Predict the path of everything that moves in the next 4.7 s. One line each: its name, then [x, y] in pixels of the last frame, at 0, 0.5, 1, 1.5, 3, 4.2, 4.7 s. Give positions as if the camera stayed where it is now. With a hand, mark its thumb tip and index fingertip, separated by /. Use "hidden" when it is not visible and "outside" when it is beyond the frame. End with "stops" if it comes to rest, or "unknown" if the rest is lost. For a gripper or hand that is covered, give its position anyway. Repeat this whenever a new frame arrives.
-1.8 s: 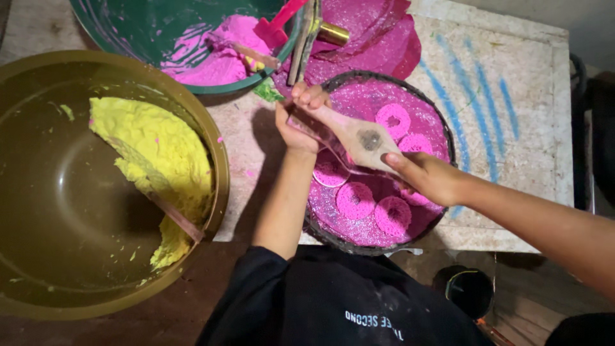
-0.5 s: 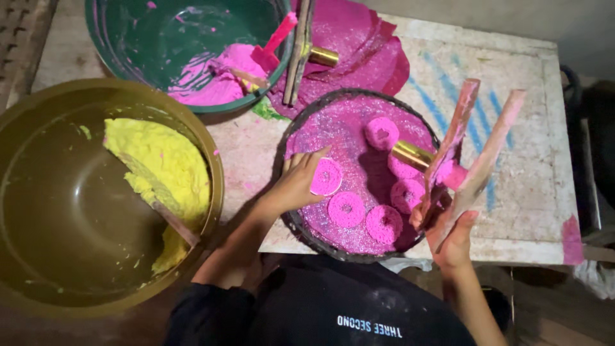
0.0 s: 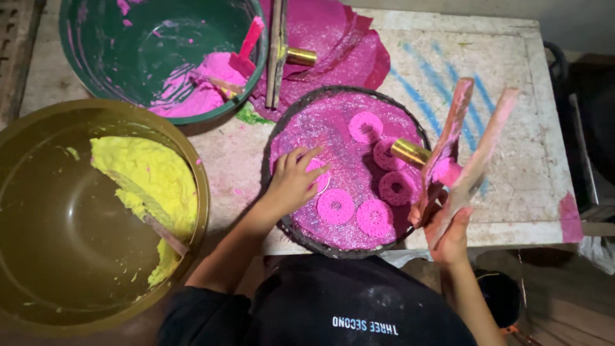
wooden dough press with brass nozzle: [448, 170] [453, 173] [457, 174] [460, 176] [423, 180] [369, 152] [380, 141]
thin white ring mold: [314, 177] [316, 175] [318, 175] [313, 173] [365, 176] stops
left hand: [314, 186]/[328, 167] [323, 185]/[332, 175] [323, 167]/[327, 158] [305, 198]/[314, 153] [371, 141]/[382, 124] [294, 102]/[311, 115] [311, 97]/[329, 103]
right hand: [474, 212]/[430, 197] [479, 218]/[435, 200] [482, 216]/[436, 196] [481, 218]/[432, 199] [457, 206]/[423, 222] [389, 165]/[393, 174] [405, 154]/[411, 162]

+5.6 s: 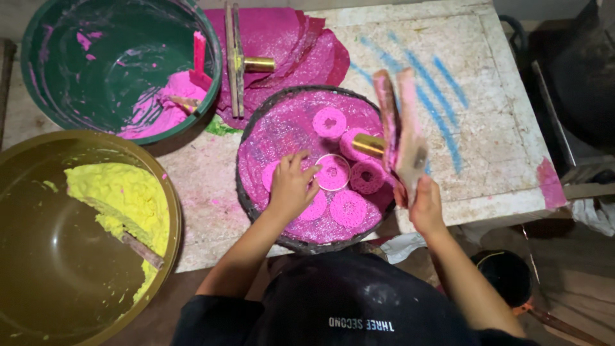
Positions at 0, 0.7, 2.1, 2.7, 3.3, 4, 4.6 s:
wooden dough press with brass nozzle: [400, 150] [439, 167] [291, 183] [272, 183] [304, 127] [210, 308] [164, 193]
thin white ring mold: [332, 172] [329, 174] [300, 145] stops
left hand: [317, 181]/[322, 164] [329, 196]/[324, 146] [257, 251]/[255, 248] [236, 258]/[212, 260] [206, 301]/[236, 258] [207, 297]/[216, 279] [157, 231]/[182, 206]
right hand: [428, 178]/[401, 191] [460, 203]/[420, 203] [319, 187]/[303, 247] [301, 186]/[286, 242] [339, 139]/[298, 177] [211, 334]/[237, 280] [192, 128]/[173, 127]

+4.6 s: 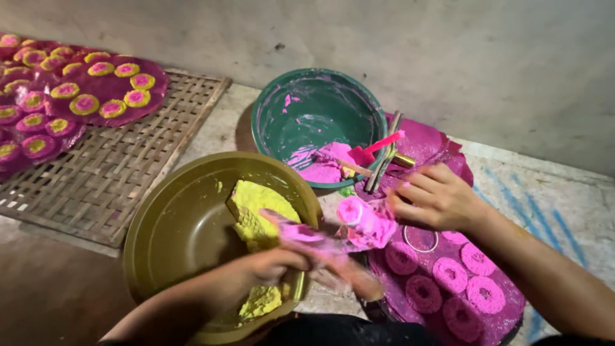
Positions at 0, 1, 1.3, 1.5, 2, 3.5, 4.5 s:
wooden dough press with brass nozzle: [336, 238] [275, 138] [273, 144] [277, 144] [275, 145] [304, 189] [236, 180]
small wooden spatula with pink dough: [354, 167] [337, 167] [334, 167] [329, 173] [353, 182] [337, 225] [349, 169]
left hand: [304, 265]/[325, 252] [290, 152]/[279, 142] [290, 151]/[274, 140] [294, 149]/[274, 137] [289, 154]/[273, 133] [314, 197]/[292, 172] [253, 208]/[250, 198]
right hand: [394, 202]/[388, 196] [348, 167]/[344, 157] [349, 165]/[348, 163] [345, 182]/[343, 183] [384, 189]/[374, 184] [363, 251]/[353, 228] [358, 166]/[357, 151]

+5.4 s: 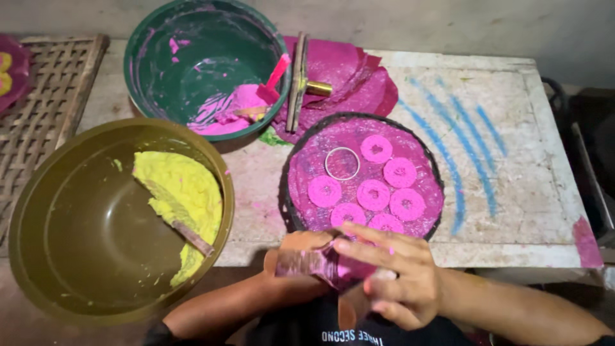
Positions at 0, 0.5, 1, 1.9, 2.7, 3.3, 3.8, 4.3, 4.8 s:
wooden dough press with brass nozzle: [344, 269] [421, 190] [460, 188] [424, 192] [370, 168] [365, 166] [350, 166] [367, 155] [370, 146]
thin white ring mold: [342, 163] [342, 163] [342, 163] [340, 184] stops
left hand: [354, 270]/[353, 254] [327, 139]/[316, 116] [305, 212]/[295, 197] [346, 193]/[325, 154] [304, 129]/[312, 119] [299, 128]/[312, 123] [292, 122]/[299, 119] [308, 100]/[319, 104] [324, 86]/[334, 91]
right hand: [371, 301]/[361, 281] [440, 262]/[410, 225] [450, 248]/[444, 213] [448, 235]/[411, 222] [404, 171]/[399, 209] [389, 171]/[397, 208] [372, 175]/[376, 205] [394, 165]/[401, 199] [399, 150]/[390, 178]

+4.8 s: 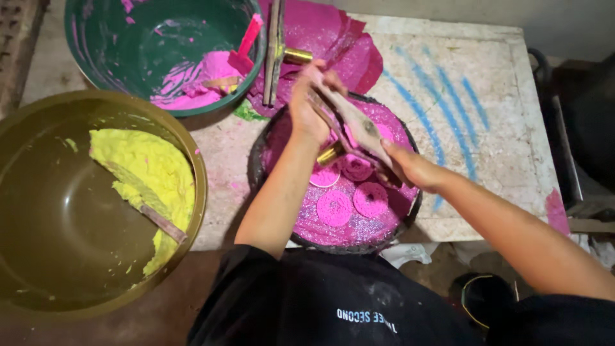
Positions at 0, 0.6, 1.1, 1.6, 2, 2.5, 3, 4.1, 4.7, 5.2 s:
wooden dough press with brass nozzle: [357, 135] [355, 131] [369, 135] [429, 157] [438, 165] [434, 168] [398, 177] [347, 333] [295, 252] [327, 219]
left hand: [308, 70]/[318, 75] [311, 74]/[317, 93] [329, 159]/[322, 134] [342, 175]/[339, 164] [326, 178]/[336, 167] [328, 179]/[333, 165] [377, 219]/[385, 186] [349, 339]/[357, 311] [234, 264]/[259, 244] [311, 261]/[320, 252]
right hand: [387, 138]/[377, 167] [378, 136]/[384, 161] [399, 144]/[393, 163] [453, 186]/[421, 187] [460, 196]/[427, 201] [456, 199]/[420, 201] [409, 197]/[387, 231] outside/[386, 290] [403, 235]/[415, 224] [420, 239]/[426, 249]

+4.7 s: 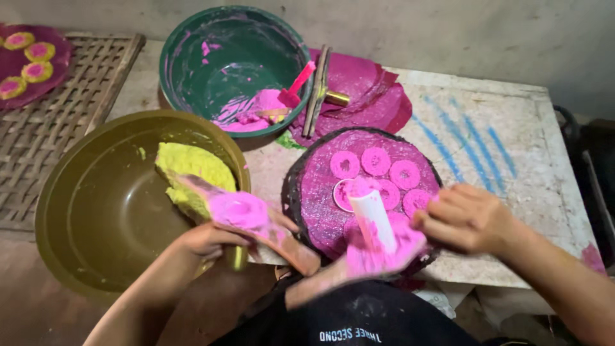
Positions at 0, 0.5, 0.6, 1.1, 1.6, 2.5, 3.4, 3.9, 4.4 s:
wooden dough press with brass nozzle: [307, 240] [339, 223] [341, 223] [341, 224] [332, 220] [204, 182] [212, 190] [212, 184] [216, 188]
red plastic spatula: [296, 86] [296, 86] [296, 86] [296, 86] [296, 86] [282, 88] [354, 48] [363, 68] [326, 193]
left hand: [253, 249]/[276, 236] [321, 258]/[330, 253] [322, 260]/[331, 254] [318, 260]/[330, 254] [312, 256]/[323, 251] [212, 196]/[213, 175] [185, 183]/[205, 163] [201, 177]/[208, 157] [198, 178]/[192, 155]
right hand: [404, 231]/[415, 221] [415, 223]/[417, 224] [412, 242]/[412, 249] [402, 237]/[387, 251] [395, 237]/[375, 241] [282, 68]/[269, 58] [339, 56]/[349, 38] [349, 65]/[356, 63] [349, 221]/[328, 193]

